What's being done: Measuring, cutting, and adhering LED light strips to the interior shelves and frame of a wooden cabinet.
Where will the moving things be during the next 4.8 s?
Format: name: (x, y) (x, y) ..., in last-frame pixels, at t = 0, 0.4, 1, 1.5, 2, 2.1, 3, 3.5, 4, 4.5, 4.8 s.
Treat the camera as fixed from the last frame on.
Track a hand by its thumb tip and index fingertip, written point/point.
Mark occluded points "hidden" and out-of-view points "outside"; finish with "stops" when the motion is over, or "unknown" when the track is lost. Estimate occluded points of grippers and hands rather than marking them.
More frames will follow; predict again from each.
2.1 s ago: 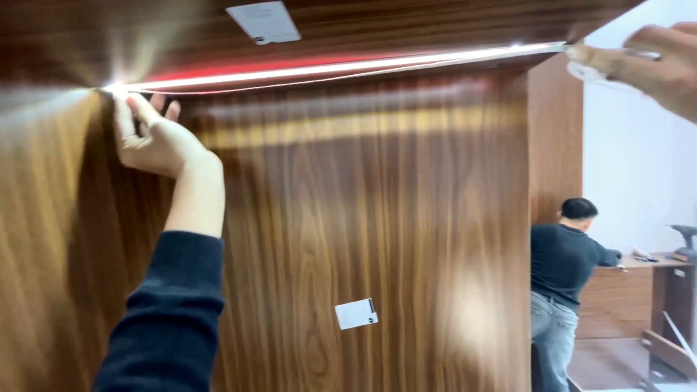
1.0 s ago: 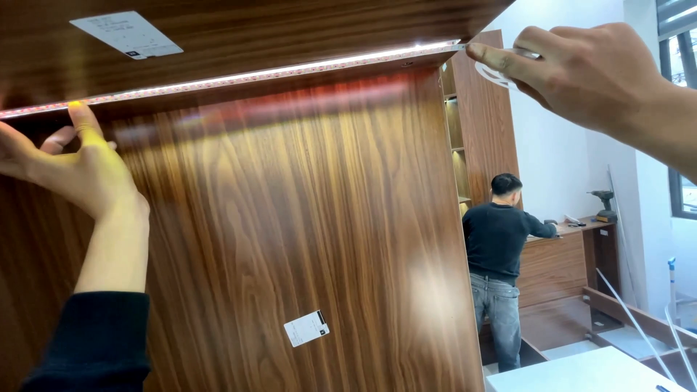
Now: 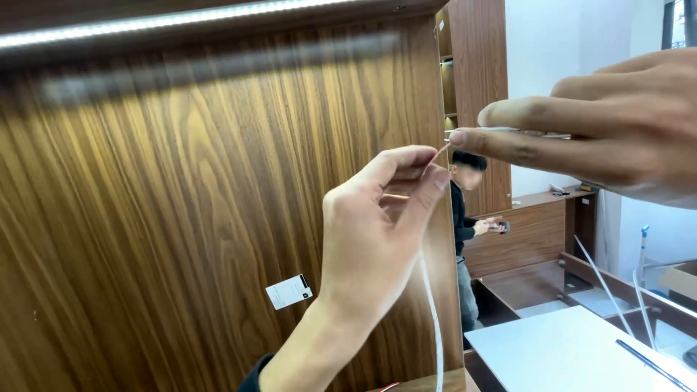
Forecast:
white plastic LED strip reel: (512, 135) (491, 160) (438, 260) (389, 315) (374, 385) outside (364, 307) (386, 292) (402, 222) (488, 101) (471, 98)
LED strip length with red backing: (427, 283) (389, 311) (299, 324) (203, 382) outside outside (195, 310) (253, 305) (275, 246) (194, 61) (187, 40)
left hand: (446, 176)/(440, 159) (425, 201)/(430, 207) (349, 241)/(355, 257) (295, 275)/(290, 287) (281, 315)/(280, 326) (285, 321)/(279, 326) (257, 224)/(254, 237) (310, 216)/(304, 228) (311, 140)/(307, 146) (131, 75)/(126, 92) (0, 74)/(15, 91)
right hand: (557, 120)/(461, 133) (555, 140)/(455, 159) (441, 258)/(431, 216) (369, 321)/(364, 280) (349, 367)/(320, 336) (351, 372)/(330, 347) (342, 300)/(315, 258) (334, 222)/(338, 242) (328, 143)/(340, 156) outside/(478, 10) outside/(476, 24)

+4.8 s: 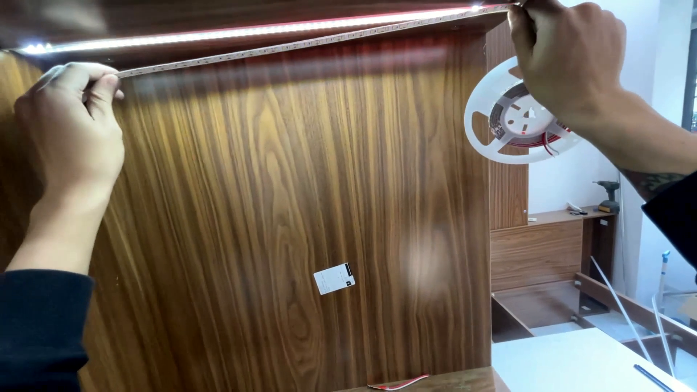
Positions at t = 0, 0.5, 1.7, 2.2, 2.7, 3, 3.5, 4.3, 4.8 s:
white plastic LED strip reel: (524, 113) (516, 112) hidden hidden (525, 112) (525, 115) (518, 116) (512, 125) (520, 160)
LED strip length with red backing: (272, 49) (273, 43) (306, 28) (316, 25) (310, 21) (283, 31) (272, 32) (266, 33) (262, 126)
left hand: (108, 72)/(117, 87) (79, 75)/(76, 89) (83, 55)/(75, 58) (85, 53)/(72, 53) (79, 46)/(54, 52) (79, 75)/(41, 54) (78, 80)/(52, 47) (61, 65)/(53, 48) (46, 98)/(49, 110)
right hand: (514, 5)/(534, 45) (502, 10)/(521, 29) unknown

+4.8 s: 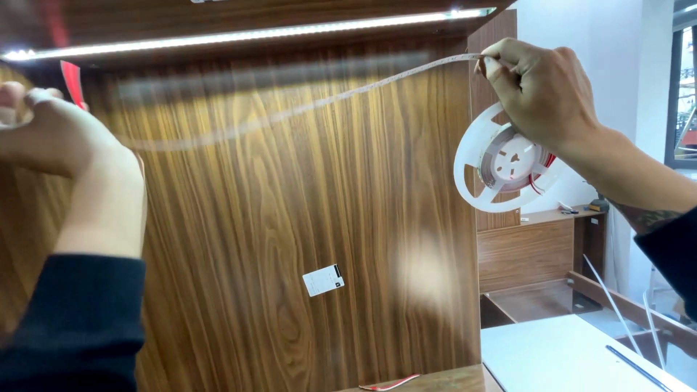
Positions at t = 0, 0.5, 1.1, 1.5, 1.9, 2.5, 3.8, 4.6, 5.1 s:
white plastic LED strip reel: (510, 158) (515, 301) outside outside outside stops
LED strip length with red backing: (251, 127) (432, 284) outside outside outside outside outside outside outside
left hand: (29, 101)/(33, 113) (424, 230)/(418, 237) (277, 366)/(282, 380) outside outside outside outside outside outside
right hand: (496, 58)/(481, 73) (425, 219)/(419, 234) (321, 361)/(318, 344) outside outside outside outside outside outside

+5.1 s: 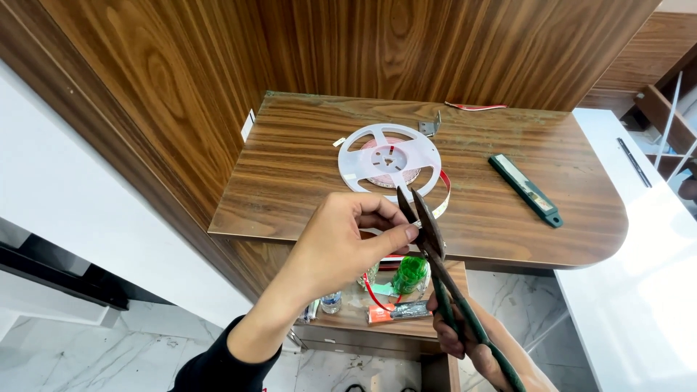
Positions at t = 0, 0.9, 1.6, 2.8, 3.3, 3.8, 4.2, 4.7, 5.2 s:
LED strip length with red backing: (372, 296) (377, 282) (382, 283) (372, 278) (308, 249) (257, 337) (329, 287) (312, 321) (354, 283)
green-handled metal shears: (444, 283) (439, 280) (437, 278) (436, 273) (558, 217) (595, 173) (557, 174) stops
left hand: (417, 232)/(408, 237) (413, 230)/(403, 236) (412, 229)/(401, 236) (408, 223)/(398, 228) (220, 252)/(217, 260) (226, 332)/(222, 316) (267, 275)/(283, 251) (290, 250)/(300, 236) (332, 257)/(342, 247)
right hand: (482, 340)/(423, 312) (468, 341)/(415, 306) (458, 333)/(418, 309) (448, 317)/(417, 305) (554, 264)/(539, 243) (600, 201)/(631, 181) (525, 185)/(550, 166) (338, 197)/(344, 138) (360, 204)/(364, 205)

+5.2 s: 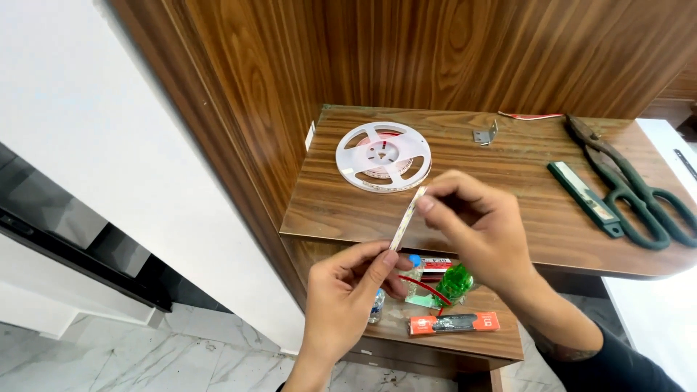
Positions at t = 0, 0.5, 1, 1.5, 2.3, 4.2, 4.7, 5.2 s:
LED strip length with red backing: (414, 281) (468, 186) (486, 215) (562, 234) (561, 367) hidden hidden hidden
left hand: (392, 255)/(399, 247) (352, 336)/(359, 327) (343, 388)/(347, 383) outside outside unknown
right hand: (420, 204)/(423, 206) (602, 6)/(636, 17) (646, 46)/(655, 43) outside outside unknown

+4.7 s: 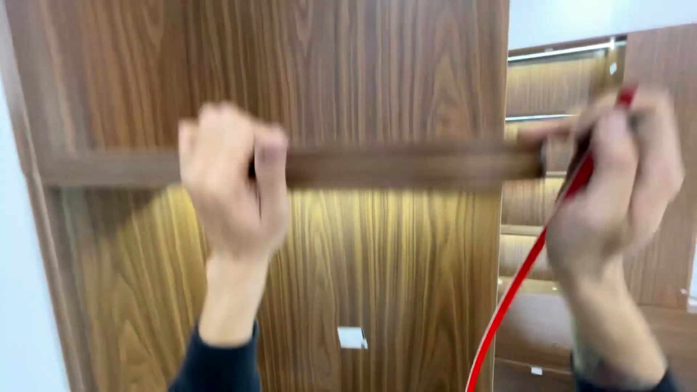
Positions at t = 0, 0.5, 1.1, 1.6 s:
LED strip length with red backing: (517, 283) (467, 157) (423, 45) (409, 84)
left hand: (280, 99)/(272, 130) (270, 144)/(280, 172) (250, 93)/(268, 135) (256, 100)/(263, 139)

